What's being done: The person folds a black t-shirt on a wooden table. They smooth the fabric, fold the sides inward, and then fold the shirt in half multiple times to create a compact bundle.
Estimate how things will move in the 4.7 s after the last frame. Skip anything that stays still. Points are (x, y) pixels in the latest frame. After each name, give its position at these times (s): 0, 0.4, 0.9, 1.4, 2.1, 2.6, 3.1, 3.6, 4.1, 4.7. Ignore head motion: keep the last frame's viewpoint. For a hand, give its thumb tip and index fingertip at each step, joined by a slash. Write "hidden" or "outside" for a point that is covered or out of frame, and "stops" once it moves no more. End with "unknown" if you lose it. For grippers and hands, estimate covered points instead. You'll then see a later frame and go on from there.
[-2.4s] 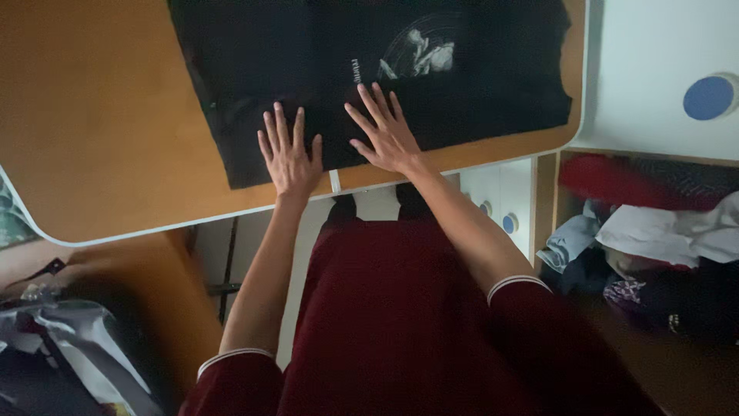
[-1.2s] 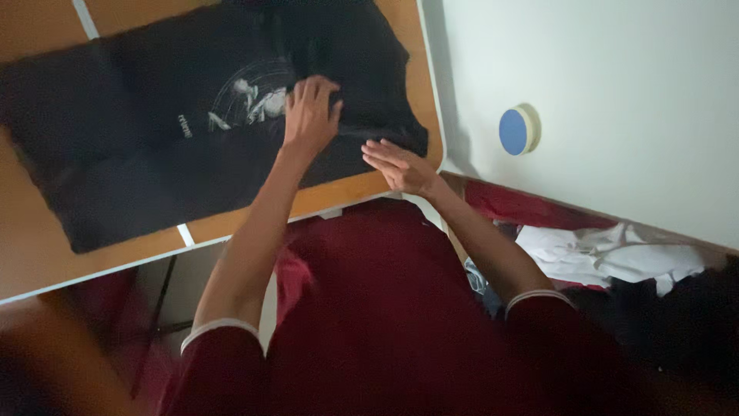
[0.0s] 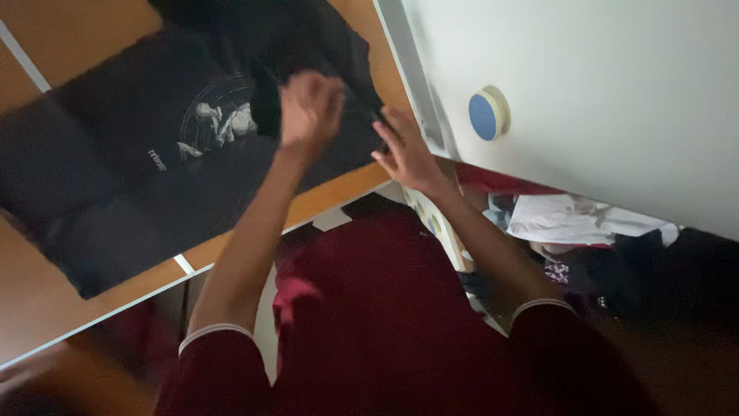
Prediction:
black t-shirt: (191, 136) (204, 119) (203, 129) (215, 121) (204, 118) (204, 118) (186, 138) (184, 139) (179, 139) (183, 129)
left hand: (337, 96)/(334, 86) (395, 151)/(398, 131) (397, 158)/(402, 125) (390, 148)/(387, 115) (339, 139)/(325, 110) (276, 135)/(248, 115) (265, 86)/(254, 91) (234, 85)/(221, 83) (236, 85)/(220, 76) (304, 149)/(302, 137)
right hand: (375, 155)/(378, 122) (418, 147)/(426, 131) (409, 124)/(417, 122) (419, 131)/(417, 118) (373, 128)/(359, 108) (357, 129)/(364, 92) (298, 82)/(289, 55) (297, 82)/(285, 53) (285, 97)/(262, 66) (316, 150)/(300, 123)

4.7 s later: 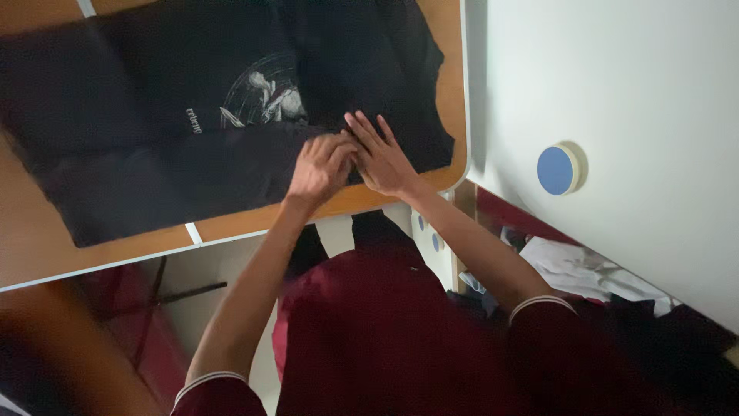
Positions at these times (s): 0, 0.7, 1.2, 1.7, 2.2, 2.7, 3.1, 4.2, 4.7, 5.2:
left hand: (345, 154)/(348, 143) (316, 122)/(294, 113) (315, 78)/(306, 74) (312, 57)/(301, 49) (353, 151)/(353, 143) (341, 147)/(330, 151) (337, 156)/(328, 158) (303, 113)/(301, 118) (303, 118)/(298, 118) (352, 152)/(333, 122)
right hand: (352, 157)/(344, 127) (378, 151)/(383, 116) (344, 132)/(341, 125) (358, 126)/(353, 124) (426, 108)/(413, 117) (410, 125)/(406, 129) (414, 148)/(410, 152) (333, 145)/(321, 123) (327, 161)/(315, 129) (363, 148)/(361, 114)

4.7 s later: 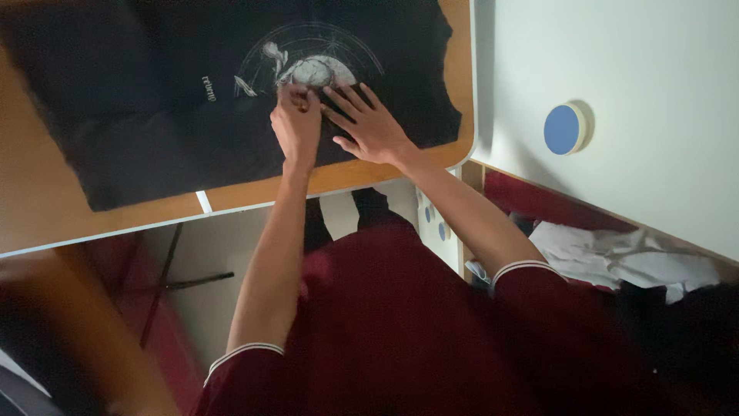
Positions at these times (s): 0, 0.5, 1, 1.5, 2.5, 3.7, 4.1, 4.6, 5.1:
left hand: (310, 94)/(305, 94) (360, 131)/(341, 99) (365, 137)/(346, 101) (366, 135)/(344, 99) (302, 135)/(283, 108) (189, 149)/(175, 126) (177, 153)/(132, 122) (179, 155)/(146, 128) (192, 160)/(144, 143)
right hand: (334, 140)/(323, 106) (372, 127)/(370, 91) (373, 125)/(387, 78) (393, 131)/(395, 95) (327, 142)/(314, 112) (267, 150)/(263, 113) (277, 149)/(275, 115) (290, 152)/(285, 124) (364, 122)/(373, 92)

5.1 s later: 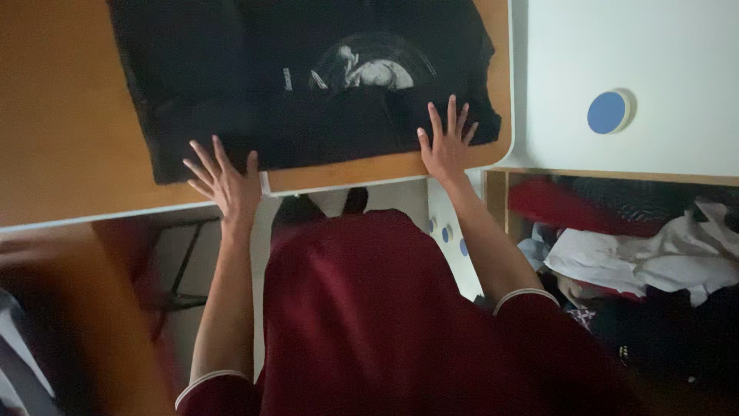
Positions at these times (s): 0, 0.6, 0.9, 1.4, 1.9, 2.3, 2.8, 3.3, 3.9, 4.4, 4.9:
black t-shirt: (314, 72) (305, 70) (306, 67) (307, 71) (320, 74) (320, 74) (320, 74) (323, 81) (314, 74) (315, 89) (315, 101)
left hand: (256, 156)/(213, 137) (250, 163)/(204, 145) (252, 161)/(205, 141) (251, 162)/(203, 138) (238, 111)/(215, 94) (185, 44)/(177, 38) (150, 16)/(138, 4) (152, 22)/(146, 18) (126, 17)/(137, 30) (131, 46)/(124, 51) (138, 66)/(134, 70)
right hand: (419, 131)/(430, 104) (411, 129)/(430, 98) (412, 133)/(436, 101) (414, 138)/(442, 106) (397, 89)/(406, 59) outside outside outside outside (465, 51)/(469, 56) (472, 84)/(473, 86)

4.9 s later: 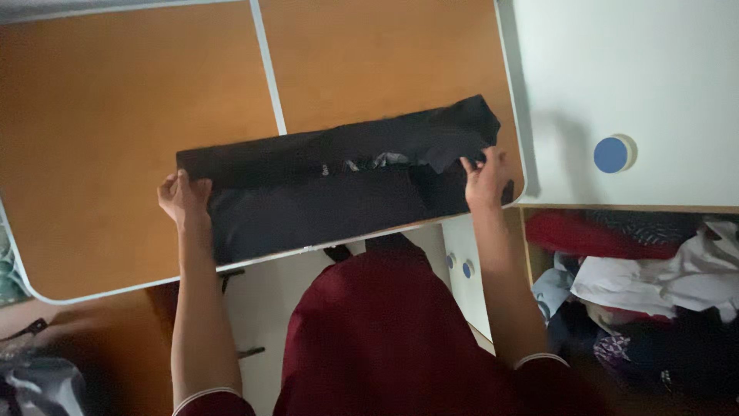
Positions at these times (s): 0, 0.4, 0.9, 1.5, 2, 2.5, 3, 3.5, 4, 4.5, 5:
black t-shirt: (346, 185) (353, 182) (349, 191) (366, 186) (365, 192) (368, 184) (358, 181) (352, 186) stops
left hand: (181, 171)/(176, 174) (195, 189)/(186, 191) (192, 209)/(184, 207) (210, 216)/(196, 217) (435, 221)/(425, 201) (434, 195)/(439, 186) (444, 195)/(441, 192) (483, 153)/(467, 114) (483, 166)/(469, 144) (477, 179)/(470, 173) (476, 179)/(467, 176)
right hand: (487, 151)/(488, 153) (482, 168)/(485, 171) (512, 172)/(507, 168) (487, 185)/(490, 182) (481, 186)/(483, 182) (491, 188)/(490, 188) (484, 191)/(483, 193) (496, 98)/(492, 108) (493, 103)/(492, 107) (494, 99)/(493, 101) (495, 103)/(499, 102)

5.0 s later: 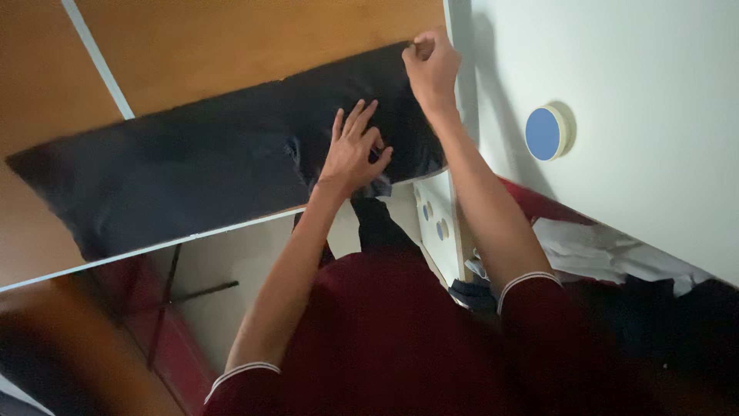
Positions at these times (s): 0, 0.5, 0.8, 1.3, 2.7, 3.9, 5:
black t-shirt: (240, 157) (246, 159) (257, 160) (273, 164) (257, 158) (257, 158) (263, 167)
left hand: (385, 150)/(374, 146) (267, 174)/(261, 170) (196, 197)/(197, 194) (89, 218)/(109, 221) (128, 163)/(51, 139) (206, 171)/(154, 139) (321, 192)/(316, 189)
right hand: (411, 42)/(417, 41) (330, 165)/(326, 155) (307, 178)/(301, 160) (303, 170)/(298, 161) (175, 166)/(138, 140) (226, 161)/(209, 132) (403, 173)/(416, 156)

